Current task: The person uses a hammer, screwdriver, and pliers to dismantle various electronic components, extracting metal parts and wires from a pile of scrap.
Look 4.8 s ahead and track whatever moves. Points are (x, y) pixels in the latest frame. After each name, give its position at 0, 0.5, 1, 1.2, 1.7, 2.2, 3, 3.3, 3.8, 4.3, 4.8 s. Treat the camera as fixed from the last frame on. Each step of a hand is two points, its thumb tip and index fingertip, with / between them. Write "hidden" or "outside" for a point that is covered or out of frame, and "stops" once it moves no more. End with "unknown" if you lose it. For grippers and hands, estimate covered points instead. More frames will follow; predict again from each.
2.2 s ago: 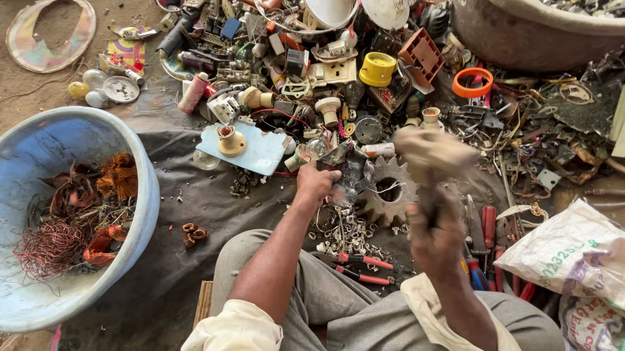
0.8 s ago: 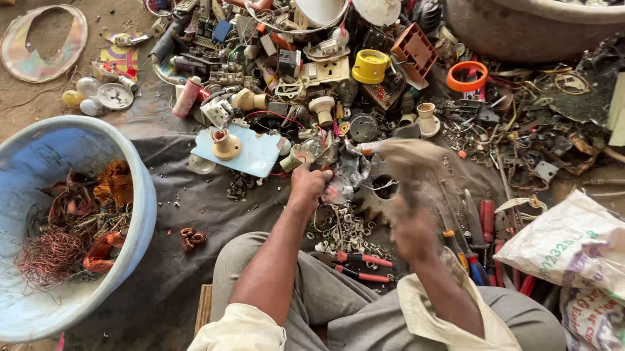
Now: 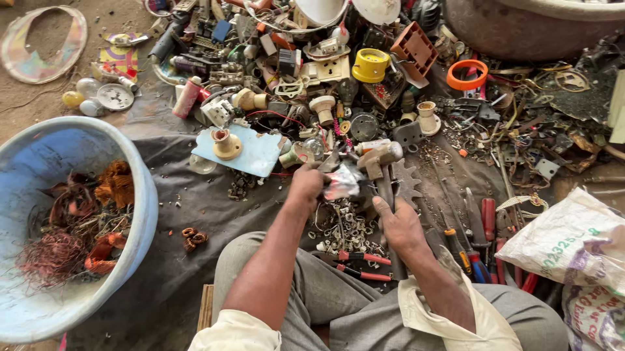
steel hammer: (386, 187) (398, 183) (401, 182) (401, 181) (396, 185) (388, 187) (384, 188) (402, 188) (411, 197) (396, 187) (389, 190)
gray metal casing piece: (341, 180) (345, 172) (348, 176) (351, 178) (361, 179) (337, 164) (349, 171) stops
left hand: (328, 177)/(327, 168) (342, 177)/(339, 163) (328, 169)/(337, 173) (332, 165)/(340, 175) (354, 181)/(349, 186) (326, 173)/(318, 153) (351, 168)/(342, 178) (348, 170)/(342, 182) (343, 173)/(340, 184) (348, 172)/(343, 180) (345, 171)/(340, 179)
right hand: (376, 199)/(379, 211) (390, 192)/(388, 207) (391, 191)/(391, 206) (391, 193)/(391, 206) (384, 200)/(388, 206) (380, 207)/(395, 214) (380, 209)/(392, 214) (390, 207)/(404, 201) (394, 210)/(411, 203) (390, 205)/(402, 196) (385, 210)/(400, 205)

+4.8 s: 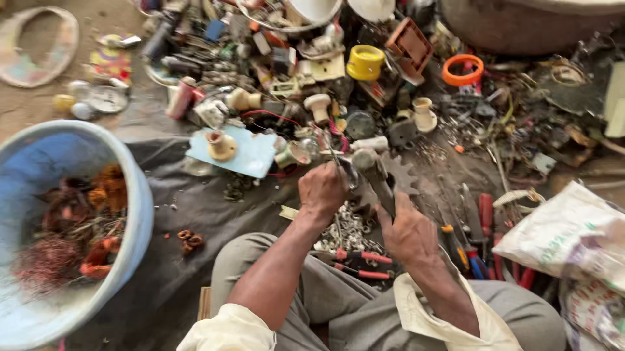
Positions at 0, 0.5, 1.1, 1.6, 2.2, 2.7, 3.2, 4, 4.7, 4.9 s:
steel hammer: (381, 188) (364, 189) (377, 183) (374, 191) (378, 190) (388, 187) (397, 182) (391, 178) (381, 185) (381, 183)
left hand: (337, 172)/(333, 179) (339, 172)/(333, 178) (337, 172)/(332, 181) (337, 169)/(333, 182) (338, 169)/(333, 181) (341, 170)/(332, 181) (339, 169)/(335, 179) (336, 167)/(330, 176) (325, 165)/(325, 172) (320, 165)/(317, 174)
right hand: (378, 208)/(393, 203) (377, 212)/(390, 204) (382, 207)/(400, 201) (378, 208)/(393, 199) (379, 208)/(395, 205) (381, 205)/(395, 197) (387, 203)/(399, 193) (389, 198)/(398, 197) (381, 208)/(382, 213) (381, 208)/(382, 204)

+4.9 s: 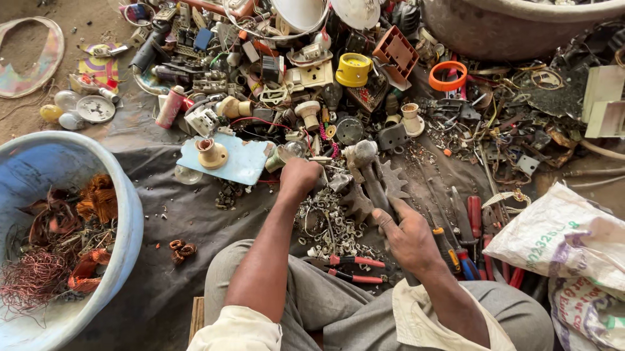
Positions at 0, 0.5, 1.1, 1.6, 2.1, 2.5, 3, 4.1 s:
steel hammer: (375, 188) (375, 189) (370, 197) (386, 193) (405, 183) (394, 188) (386, 192) (389, 196)
gray metal casing piece: (336, 177) (335, 177) (335, 182) (338, 181) (337, 181) (337, 180) (333, 173) (354, 193)
left hand: (314, 170)/(312, 179) (313, 163)/(313, 169) (316, 162)/(315, 170) (314, 159)/(311, 165) (313, 162)/(316, 171) (315, 162)/(316, 171) (321, 159)/(316, 167) (351, 168)/(353, 178)
right hand: (376, 213)/(376, 208) (375, 217)/(380, 209) (377, 213)/(388, 203) (389, 221)/(397, 202) (401, 211)/(405, 192) (394, 212)/(398, 199) (384, 209)/(387, 211) (364, 214)/(356, 201)

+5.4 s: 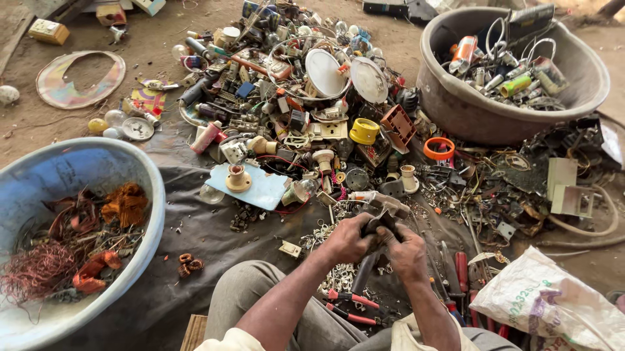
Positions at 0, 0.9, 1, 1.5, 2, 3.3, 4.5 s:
gray metal casing piece: (376, 226) (385, 252) (388, 261) hidden hidden hidden hidden
round black component: (406, 99) (406, 99) (406, 99) (406, 99) (406, 99) (386, 225) (297, 184)
left hand: (378, 240)/(377, 226) (376, 270)/(372, 259) (380, 255)/(370, 232) (348, 215)/(344, 209) (408, 336)/(390, 290) (352, 244)/(352, 252) (313, 175)/(312, 180)
right hand: (382, 229)/(381, 225) (398, 264)/(401, 252) (405, 256)/(406, 253) (470, 173)/(471, 169) (438, 123)/(446, 118) (397, 228)/(398, 215) (434, 278)/(433, 278)

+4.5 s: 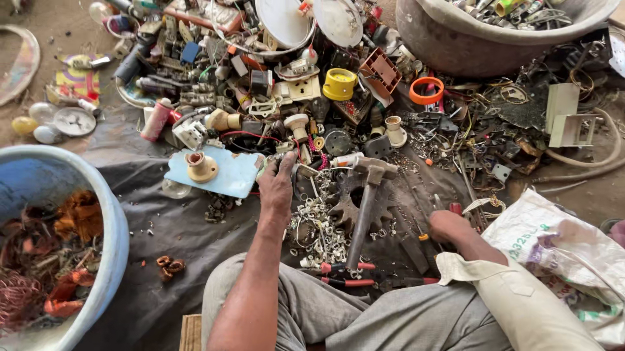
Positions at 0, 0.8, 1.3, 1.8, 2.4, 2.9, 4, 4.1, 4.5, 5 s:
round black component: (276, 166) (291, 174) (288, 172) (257, 147) (264, 146) (265, 148) (257, 144) stops
long screwdriver with blue and red handle: hidden (373, 216) (356, 197) (346, 204) (336, 218) (339, 221) (336, 227) (337, 223) stops
left hand: (291, 155)/(293, 157) (274, 148)/(289, 151) (266, 147)/(284, 149) (232, 117)/(259, 120) (250, 119)/(267, 125) (255, 124)/(270, 129) (250, 134)/(261, 125) (252, 133)/(262, 126) (242, 120)/(264, 123) (235, 119)/(256, 124)
right hand: (441, 232)/(440, 231) (372, 208)/(360, 215) (359, 226)/(353, 202) (374, 231)/(364, 224) (366, 243)/(353, 228) (367, 243)/(354, 233) (368, 242)/(352, 243) (370, 240)/(355, 239) (364, 245)/(352, 240) (370, 231)/(353, 233)

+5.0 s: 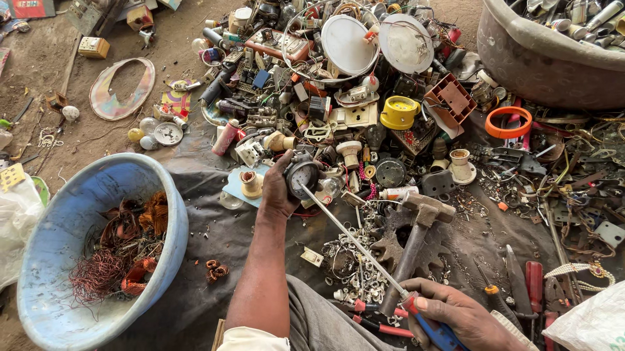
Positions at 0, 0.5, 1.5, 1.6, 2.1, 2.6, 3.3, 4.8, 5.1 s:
round black component: (303, 177) (307, 180) (307, 182) (308, 183) (310, 190) (308, 190) (306, 189) (311, 195) (311, 196)
long screwdriver with blue and red handle: (381, 270) (382, 269) (386, 269) (384, 270) (381, 269) (388, 261) (400, 243) (403, 249) (402, 247)
left hand: (288, 150)/(308, 155) (294, 152)/(314, 157) (298, 153)/(318, 162) (301, 156)/(315, 162) (309, 161)/(319, 171) (307, 161)/(318, 171) (304, 162)/(315, 170) (311, 168)/(320, 183) (312, 169)/(319, 184)
right hand: (414, 294)/(397, 288) (415, 296)/(399, 289) (431, 291)/(399, 292) (420, 299)/(402, 290) (409, 300)/(399, 280) (427, 316)/(415, 271) (452, 280)/(450, 261) (447, 290)/(444, 269) (440, 291)/(444, 259)

